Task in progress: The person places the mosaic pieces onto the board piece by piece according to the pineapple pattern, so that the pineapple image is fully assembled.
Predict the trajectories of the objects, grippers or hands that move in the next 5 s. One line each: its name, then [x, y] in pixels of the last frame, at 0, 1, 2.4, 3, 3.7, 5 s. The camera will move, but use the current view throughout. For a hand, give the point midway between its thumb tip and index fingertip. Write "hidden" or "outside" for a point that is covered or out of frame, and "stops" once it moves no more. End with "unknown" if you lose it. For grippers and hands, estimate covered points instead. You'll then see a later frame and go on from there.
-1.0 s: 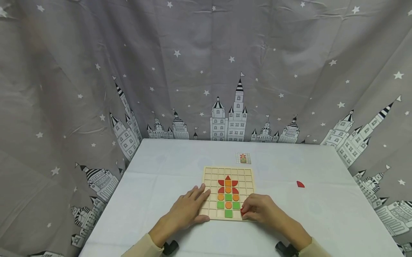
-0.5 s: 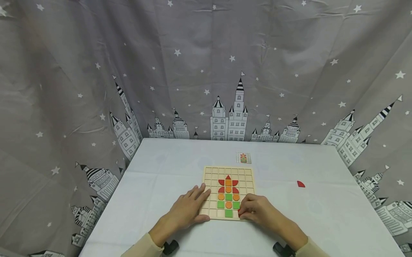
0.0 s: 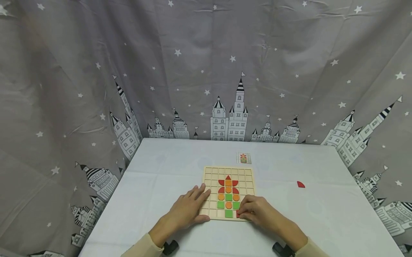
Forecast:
red quarter-circle mosaic piece: [301, 185] [301, 185] [301, 185] [301, 185] [299, 185] [260, 188]
right hand: [230, 216] [227, 216] [268, 185] [285, 183] [287, 185] [248, 189]

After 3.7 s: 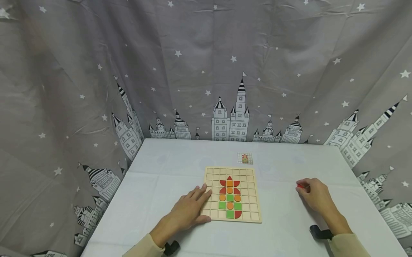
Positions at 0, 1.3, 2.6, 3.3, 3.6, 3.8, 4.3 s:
red quarter-circle mosaic piece: [301, 186] [261, 189] [225, 212] [221, 213] [221, 212] [221, 213] hidden
right hand: [289, 186] [249, 190] [216, 212] [214, 216] stops

